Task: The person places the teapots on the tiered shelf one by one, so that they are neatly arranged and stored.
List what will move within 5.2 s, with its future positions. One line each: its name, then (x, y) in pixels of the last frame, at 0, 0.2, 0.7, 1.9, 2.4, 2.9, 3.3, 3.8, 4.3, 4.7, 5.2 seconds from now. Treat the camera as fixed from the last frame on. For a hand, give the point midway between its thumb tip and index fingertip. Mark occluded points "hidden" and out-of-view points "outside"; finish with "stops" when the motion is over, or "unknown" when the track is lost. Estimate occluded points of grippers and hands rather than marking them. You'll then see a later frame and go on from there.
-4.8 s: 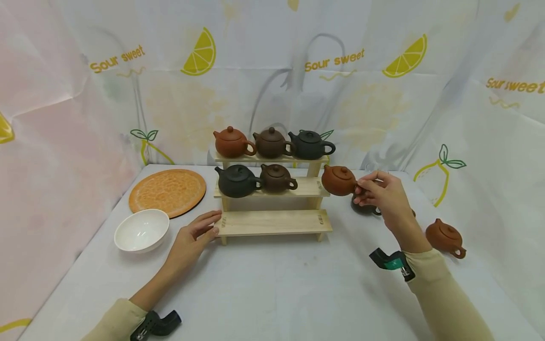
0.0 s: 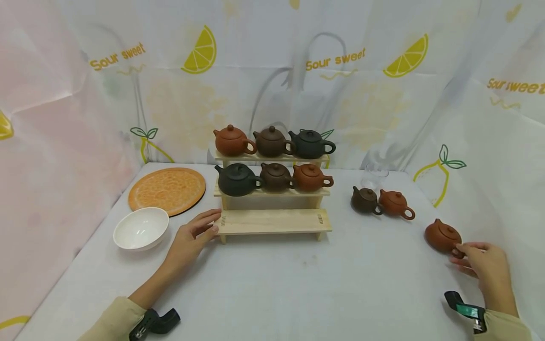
red clay teapot with wide lid: (443, 237) (443, 237) (439, 233) (425, 224) (410, 209) (391, 200) (376, 195) (355, 195) (329, 195) (310, 198) (284, 205)
right hand: (459, 249) (458, 247) (455, 242) (443, 230) (423, 214) (410, 204) (396, 199) (375, 197) (350, 197) (330, 200) (301, 206)

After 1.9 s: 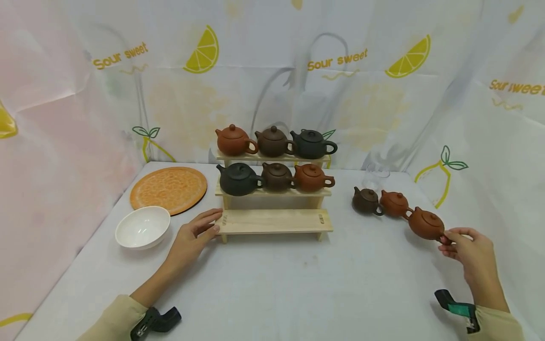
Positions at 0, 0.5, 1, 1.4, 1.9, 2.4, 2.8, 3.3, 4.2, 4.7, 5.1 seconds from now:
red clay teapot with wide lid: (427, 224) (411, 210) (392, 201) (377, 195) (356, 195) (330, 195) (311, 198) (285, 205) (247, 218) (238, 216) (236, 215)
right hand: (444, 231) (425, 215) (412, 205) (397, 200) (376, 198) (351, 198) (331, 200) (303, 206) (260, 218) (251, 217) (247, 217)

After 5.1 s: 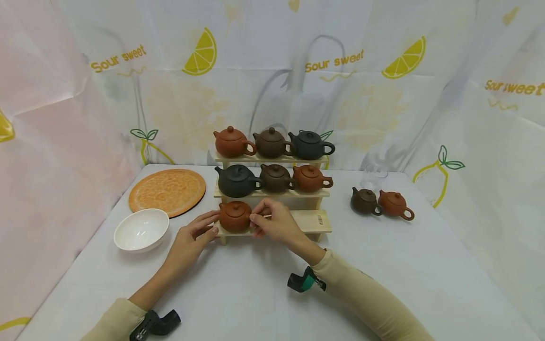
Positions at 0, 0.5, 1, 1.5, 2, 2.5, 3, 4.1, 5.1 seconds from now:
right hand: (246, 218) (248, 217) (294, 217) (338, 206) (368, 199) (388, 197) (409, 203) (402, 212) (408, 208)

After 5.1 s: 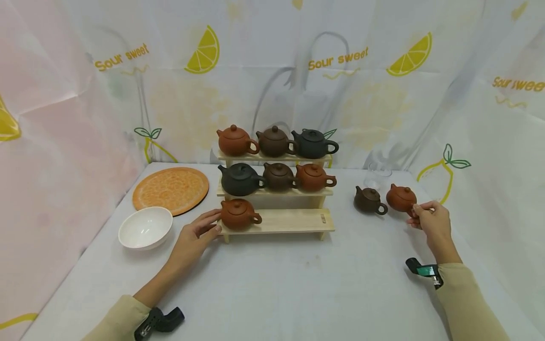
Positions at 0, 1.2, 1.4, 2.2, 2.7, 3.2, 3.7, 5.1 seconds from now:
round red clay teapot: (401, 198) (387, 188) (383, 189) (361, 195) (351, 194) (343, 193) (319, 201) (277, 213)
right hand: (412, 207) (402, 196) (398, 197) (381, 203) (370, 200) (363, 199) (337, 206) (291, 219)

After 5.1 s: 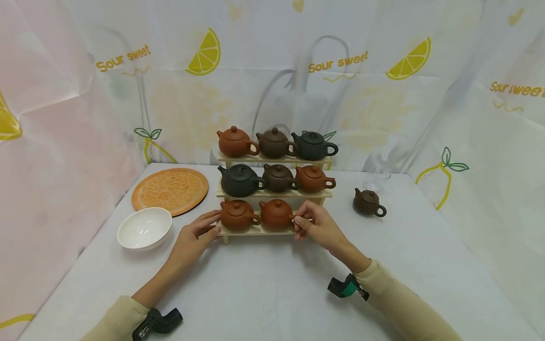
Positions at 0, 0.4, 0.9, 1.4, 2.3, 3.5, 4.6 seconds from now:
right hand: (291, 220) (301, 215) (341, 208) (371, 203) (376, 207) stops

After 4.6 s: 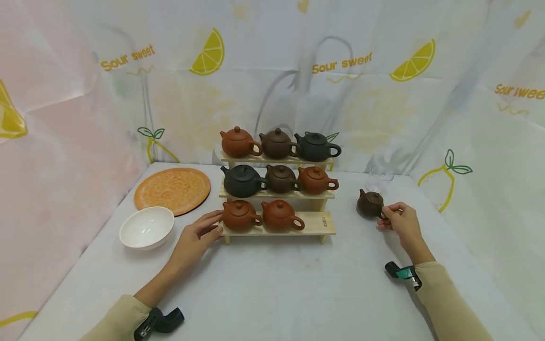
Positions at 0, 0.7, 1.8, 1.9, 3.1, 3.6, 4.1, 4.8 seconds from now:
dark brown clay teapot: (370, 204) (369, 202) (363, 200) (363, 200) (344, 207) (329, 213) (320, 214) (315, 215)
right hand: (380, 209) (379, 208) (375, 206) (376, 207) (360, 213) (344, 217) (334, 219) (327, 221)

